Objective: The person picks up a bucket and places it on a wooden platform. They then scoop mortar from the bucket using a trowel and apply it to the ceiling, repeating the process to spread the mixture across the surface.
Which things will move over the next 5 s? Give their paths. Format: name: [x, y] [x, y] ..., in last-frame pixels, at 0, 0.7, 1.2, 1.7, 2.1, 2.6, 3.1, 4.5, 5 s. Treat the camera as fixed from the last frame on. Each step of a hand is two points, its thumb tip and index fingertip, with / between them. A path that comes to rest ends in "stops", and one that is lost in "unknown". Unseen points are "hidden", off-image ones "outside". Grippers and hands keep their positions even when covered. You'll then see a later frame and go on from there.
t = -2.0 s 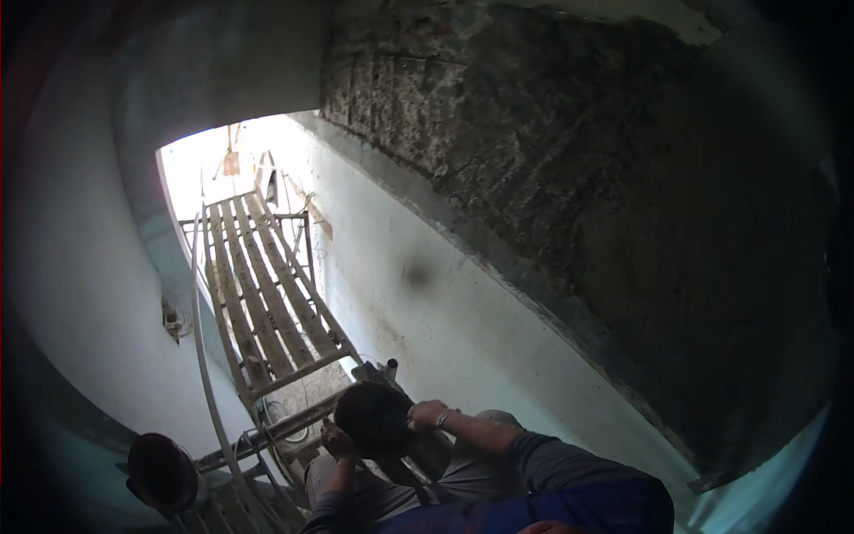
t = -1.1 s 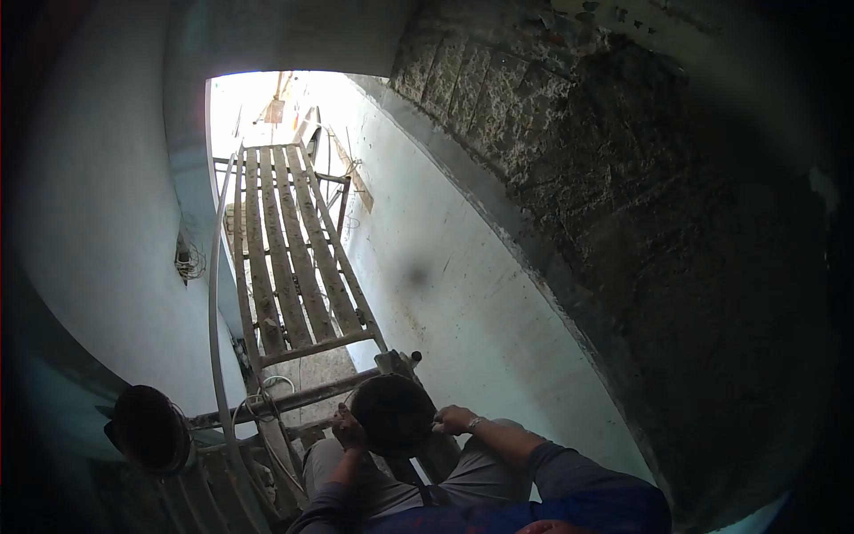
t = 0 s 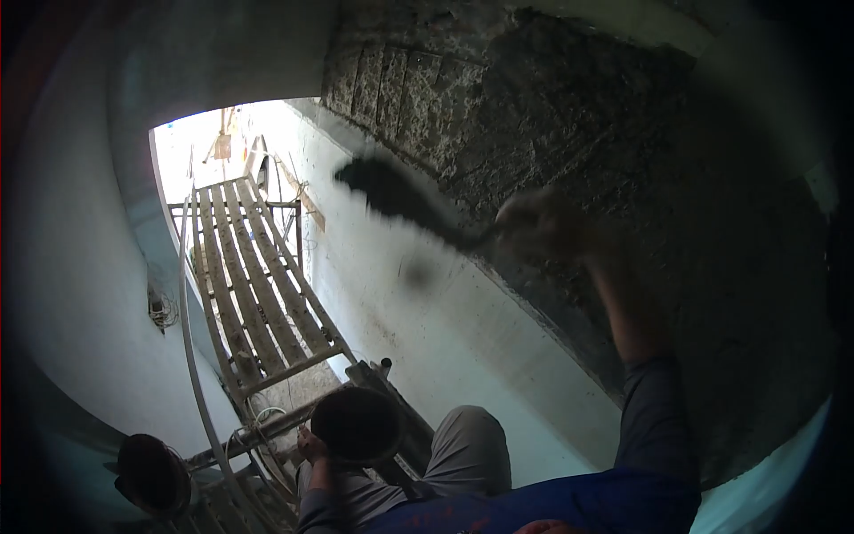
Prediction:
wooden-handled trowel: [434, 220] [653, 75] [625, 54] [622, 35] [609, 58] [607, 71] [674, 70] [564, 101] [655, 109]
right hand: [506, 239]/[504, 227] [658, 82]/[665, 78] [643, 57]/[655, 65] [649, 48]/[663, 49] [607, 67]/[622, 67] [624, 74]/[636, 69] [684, 70]/[696, 68] [576, 108]/[591, 112] [670, 117]/[683, 130]

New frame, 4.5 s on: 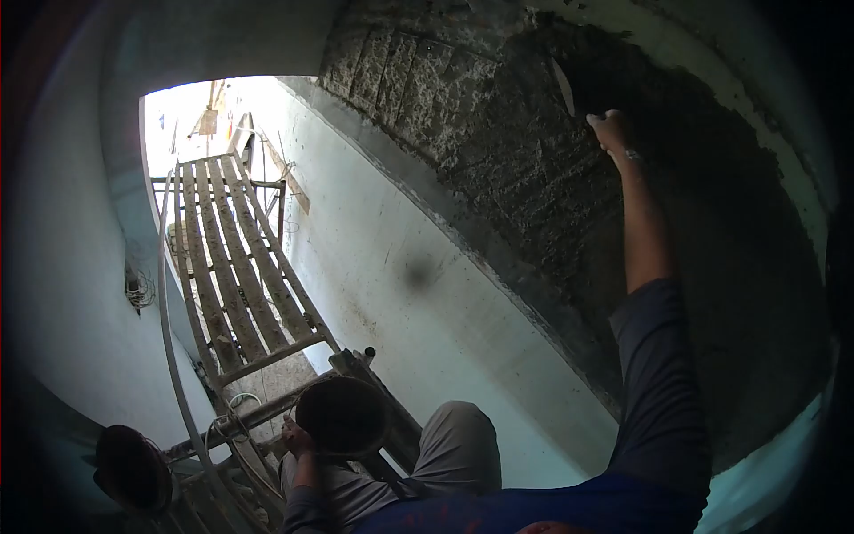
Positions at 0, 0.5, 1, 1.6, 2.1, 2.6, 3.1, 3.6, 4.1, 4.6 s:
wooden-handled trowel: [576, 107] [665, 126] [710, 160] [553, 186] [427, 359] [383, 424] [383, 424] [383, 424] [375, 422] [370, 417]
left hand: [286, 416]/[293, 422] [284, 415]/[295, 421] [288, 415]/[294, 422] [285, 416]/[294, 424] [292, 420]/[284, 415] [312, 430]/[302, 422] [305, 433]/[293, 412] [276, 421]/[280, 433] [290, 431]/[278, 434] [264, 445]/[258, 446]
right hand: [590, 116]/[602, 121] [679, 137]/[689, 150] [724, 163]/[733, 167] [564, 201]/[572, 205] [464, 366]/[468, 363] [485, 376]/[497, 348] [696, 319]/[723, 316] [623, 341]/[638, 329] [396, 429]/[404, 417] [402, 425]/[395, 419]

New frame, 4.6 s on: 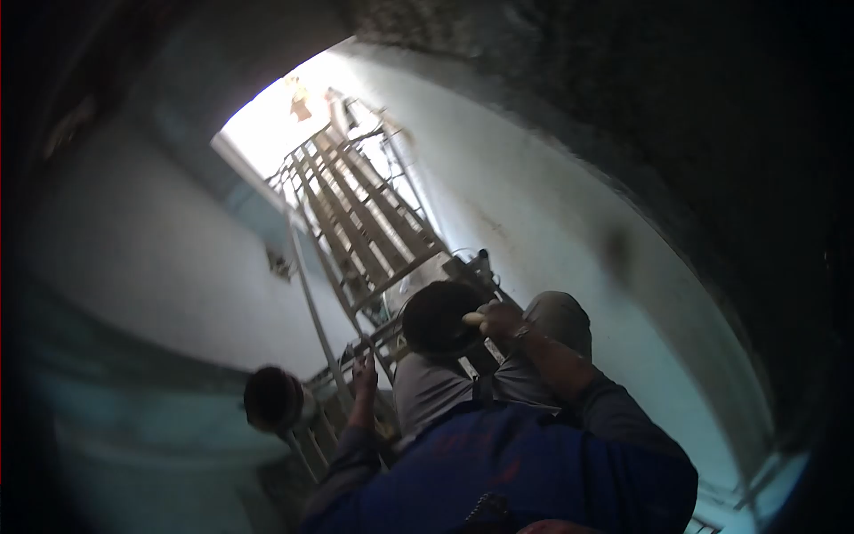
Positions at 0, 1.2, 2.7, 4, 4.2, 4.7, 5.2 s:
black mortar bucket: [443, 319] [444, 320] [446, 322] [451, 319] [452, 314] [434, 276] [400, 250]
wooden-handled trowel: [472, 319] [474, 320] [454, 306] hidden hidden [453, 271] [415, 265]
left hand: [369, 354]/[369, 356] [369, 354]/[367, 359] [400, 322]/[402, 337] [396, 302]/[405, 317] [403, 300]/[404, 310] [377, 251]/[390, 266] [359, 223]/[363, 229]
right hand: [484, 324]/[480, 318] [468, 319]/[472, 313] [449, 296]/[454, 293] [457, 271]/[460, 273] [458, 265]/[462, 274] [443, 251]/[446, 251] [404, 269]/[405, 263]

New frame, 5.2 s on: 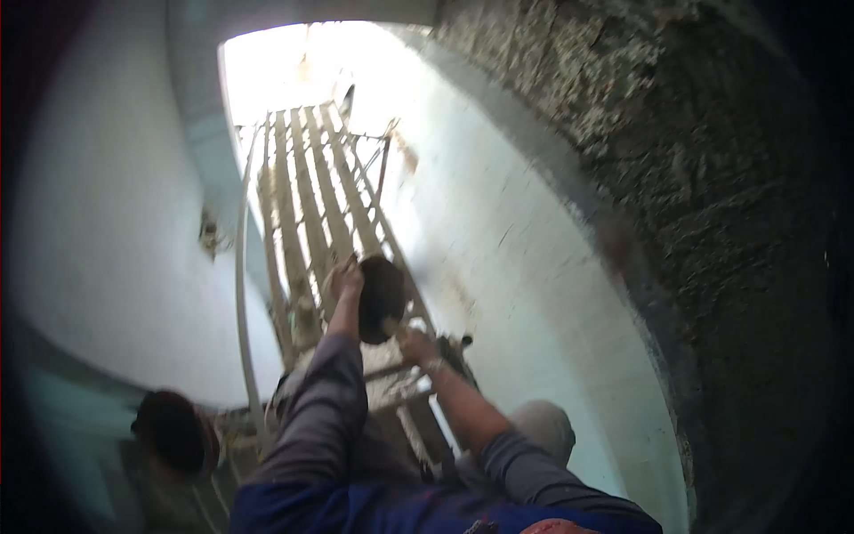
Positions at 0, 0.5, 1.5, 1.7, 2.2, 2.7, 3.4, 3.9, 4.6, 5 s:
black mortar bucket: [378, 299] [365, 289] [367, 282] [372, 284] [373, 284] [378, 282] [376, 286] [375, 288] [377, 280] [380, 276]
wooden-handled trowel: [392, 326] [379, 304] [366, 249] [358, 245] [351, 238] hidden hidden hidden [380, 245] [384, 249]
left hand: [356, 255]/[353, 262] [340, 247]/[343, 267] [334, 251]/[336, 266] [343, 251]/[344, 266] [339, 253]/[340, 264] [342, 251]/[343, 263] [339, 254]/[340, 263] [337, 258]/[338, 265] [344, 240]/[341, 262] [347, 237]/[344, 262]
right hand: [396, 339]/[397, 330] [387, 311]/[388, 303] [372, 258]/[372, 256] [366, 245]/[369, 244] [353, 233]/[359, 236] [353, 235]/[352, 234] [354, 233]/[353, 233] [353, 229]/[350, 232] [374, 227]/[373, 228] [383, 232]/[380, 234]

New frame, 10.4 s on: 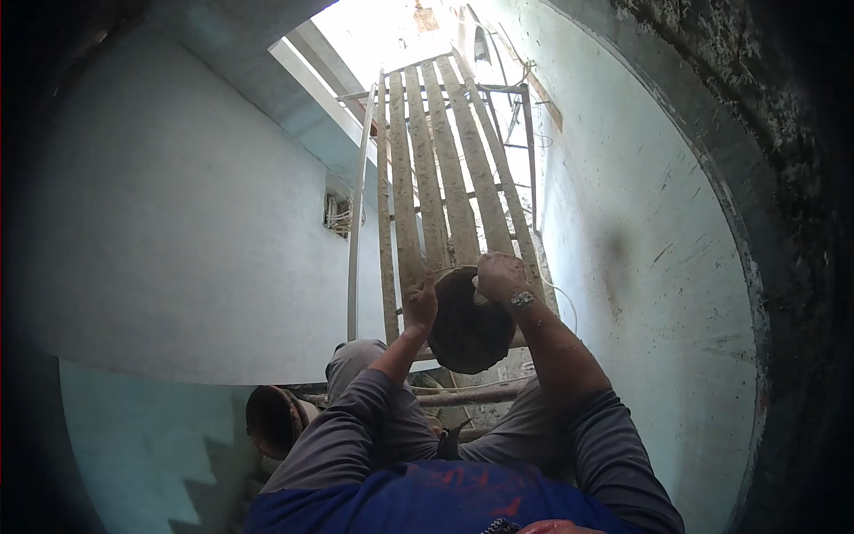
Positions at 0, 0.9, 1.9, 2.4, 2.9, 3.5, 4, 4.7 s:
black mortar bucket: [471, 320] [472, 320] [473, 320] [472, 320] [472, 320] [473, 320] [482, 301] [486, 294]
wooden-handled trowel: [479, 294] [480, 291] [483, 291] [482, 291] [483, 294] [488, 313] [511, 304] [533, 302]
left hand: [430, 272]/[430, 294] [430, 271]/[433, 293] [433, 269]/[430, 294] [430, 270]/[428, 294] [431, 270]/[428, 296] [439, 267]/[439, 287] [442, 253]/[448, 265] [452, 240]/[457, 260]
right hand: [478, 282]/[488, 274] [481, 281]/[491, 273] [482, 283]/[493, 275] [480, 281]/[492, 275] [482, 291]/[493, 279] [488, 317]/[504, 301] [505, 306]/[523, 300] [543, 320]/[541, 306]

